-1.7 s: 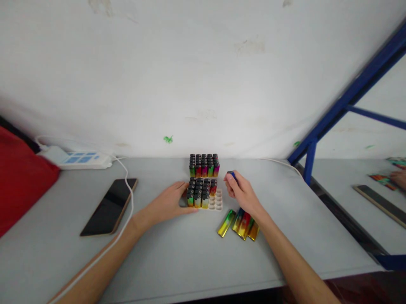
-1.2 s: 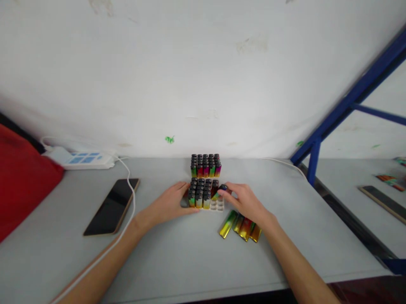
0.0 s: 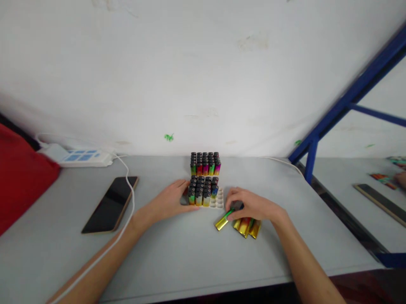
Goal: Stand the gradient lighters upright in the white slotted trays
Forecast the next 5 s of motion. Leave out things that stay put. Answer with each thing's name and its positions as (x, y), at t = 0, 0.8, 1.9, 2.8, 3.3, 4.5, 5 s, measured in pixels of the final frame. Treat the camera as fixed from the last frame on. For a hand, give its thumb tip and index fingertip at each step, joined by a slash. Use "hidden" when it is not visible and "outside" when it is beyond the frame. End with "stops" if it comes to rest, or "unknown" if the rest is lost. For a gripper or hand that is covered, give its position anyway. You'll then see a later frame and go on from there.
green-gold gradient lighter: (226, 219) (233, 182) (230, 186) (216, 197) (214, 191) stops
silver-gold gradient lighter: (255, 229) (255, 229) (255, 229) (255, 229) (255, 229) (233, 175) (227, 180)
right hand: (225, 220)/(227, 214) (230, 173)/(228, 179) (227, 176)/(225, 185) (209, 199)/(219, 201) (259, 206)/(262, 204) (226, 170)/(234, 185) (224, 179)/(227, 189)

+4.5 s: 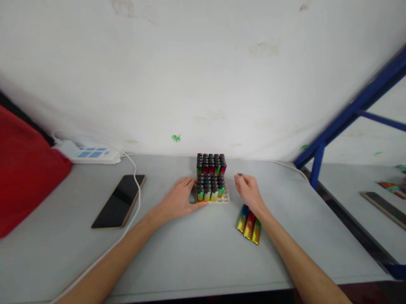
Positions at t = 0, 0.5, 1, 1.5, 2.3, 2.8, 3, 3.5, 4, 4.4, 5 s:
silver-gold gradient lighter: (240, 177) (236, 181) (227, 196) (221, 198) stops
green-gold gradient lighter: (257, 231) (257, 231) (257, 231) (257, 231) (259, 196) (244, 182) (243, 183) (245, 182) (236, 182) (226, 186) (226, 184)
left hand: (207, 202)/(199, 191) (206, 203)/(198, 191) (207, 203)/(200, 190) (207, 202)/(198, 190) (207, 203)/(198, 191) (200, 205)/(195, 192) stops
right hand: (232, 171)/(239, 187) (230, 181)/(232, 191) (220, 197)/(222, 200) (250, 193)/(246, 195) (252, 184)/(249, 186) (232, 176)/(238, 191) (230, 179)/(235, 192) (231, 177)/(236, 190) (231, 178)/(235, 189) (223, 189)/(227, 194) (249, 217)/(249, 207)

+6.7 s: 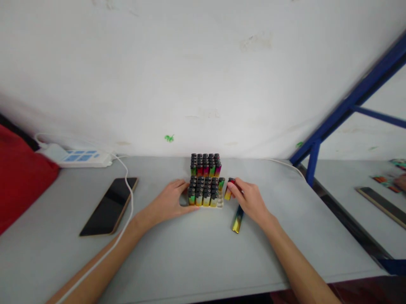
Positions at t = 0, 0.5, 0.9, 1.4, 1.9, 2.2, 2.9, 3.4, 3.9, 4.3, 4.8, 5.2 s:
white slotted lighter tray: (206, 198) (205, 198) (206, 197) (207, 197) (205, 197) (206, 197) (205, 198) (206, 198) (205, 190) stops
red-gold gradient lighter: (229, 189) (222, 187) (221, 185) (221, 185) (221, 185) (221, 185) (221, 185) (221, 185) hidden hidden hidden hidden
blue-gold gradient lighter: (238, 220) (238, 220) (237, 221) (241, 178) (239, 185) (239, 185) (225, 190) (224, 193) (220, 178) stops
left hand: (199, 207)/(192, 196) (198, 207)/(193, 193) (199, 207)/(191, 196) (200, 207)/(191, 196) (199, 207)/(193, 194) (198, 207)/(192, 194) (198, 207)/(192, 193) (199, 208)/(193, 194) (200, 199)/(192, 188) (200, 196)/(192, 187) (200, 197)/(193, 188) (199, 198)/(191, 190)
right hand: (226, 183)/(232, 195) (222, 190)/(227, 198) (237, 203)/(241, 198) (233, 177)/(235, 181) (229, 179)/(237, 194) (229, 180)/(236, 194) (225, 187)/(225, 192) (221, 192)/(224, 198) (224, 190)/(229, 204) (224, 189)/(227, 203) (220, 192)/(226, 203) (223, 190)/(232, 201)

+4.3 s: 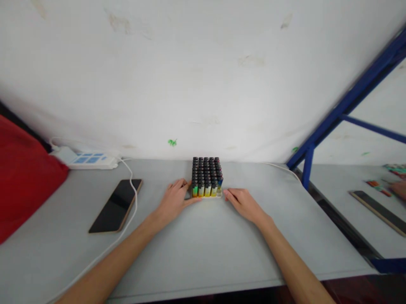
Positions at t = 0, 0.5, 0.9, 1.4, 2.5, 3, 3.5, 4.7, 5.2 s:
white slotted lighter tray: (207, 189) (207, 189) (207, 189) (207, 189) (206, 189) (206, 190) (207, 190) (183, 176) (183, 176)
white slotted lighter tray: (207, 167) (207, 167) (207, 167) (207, 167) (206, 167) (205, 166) (222, 172) (240, 179) (233, 182)
left hand: (201, 197)/(194, 189) (201, 198)/(194, 189) (200, 199)/(193, 192) (198, 199)/(194, 190) (192, 160)/(202, 157) unknown
right hand: (223, 190)/(227, 204) (220, 193)/(226, 204) (223, 192)/(231, 202) (226, 190)/(232, 200) (220, 159)/(214, 156) (205, 149)/(204, 151) (208, 158)/(212, 160) (228, 172)/(231, 162) (226, 161)/(230, 168)

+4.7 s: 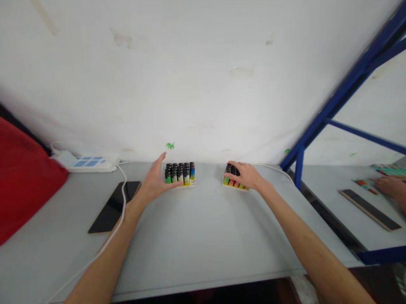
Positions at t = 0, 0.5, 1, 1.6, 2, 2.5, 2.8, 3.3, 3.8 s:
white slotted lighter tray: (235, 180) (229, 183) (222, 192) (219, 193) (219, 193) (216, 195) stops
bunch of gradient lighters: hidden hidden hidden (226, 182) (231, 184) (240, 183) (238, 185) (238, 186) (247, 187)
left hand: (182, 179)/(169, 154) (232, 201)/(217, 172) (231, 206)/(219, 171) (228, 210)/(215, 172) (228, 211)/(216, 172) (225, 212)/(213, 173) stops
right hand: (224, 174)/(227, 164) (222, 163)/(226, 170) (221, 169)/(224, 181) (217, 175)/(219, 180) (222, 174)/(226, 182) (237, 172)/(239, 181) (235, 175)/(235, 182) (232, 178)/(230, 180) (215, 184)/(207, 184)

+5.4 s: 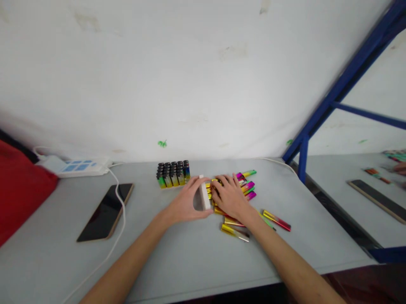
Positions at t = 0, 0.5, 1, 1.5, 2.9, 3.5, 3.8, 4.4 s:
white slotted lighter tray: (174, 178) (174, 178) (174, 178) (174, 178) (189, 195) (190, 195) (190, 196) (188, 198)
white slotted lighter tray: (204, 195) (196, 176) (224, 164) stops
bunch of gradient lighters: (216, 196) (222, 199) (226, 213) stops
bunch of gradient lighters: hidden hidden hidden hidden (203, 188) (216, 182) (219, 178) (229, 178)
left hand: (211, 211)/(211, 180) (194, 171)/(198, 157) (219, 156)/(214, 152) (165, 183)/(154, 165) (203, 212)/(191, 171) (201, 214)/(195, 173) (202, 215)/(194, 173) (201, 218)/(194, 176)
right hand: (214, 190)/(210, 186) (215, 182)/(215, 176) (217, 182)/(217, 178) (192, 180)/(191, 170) (190, 179)/(192, 179) (217, 177)/(216, 182) (214, 174)/(211, 175) (206, 185)/(204, 186)

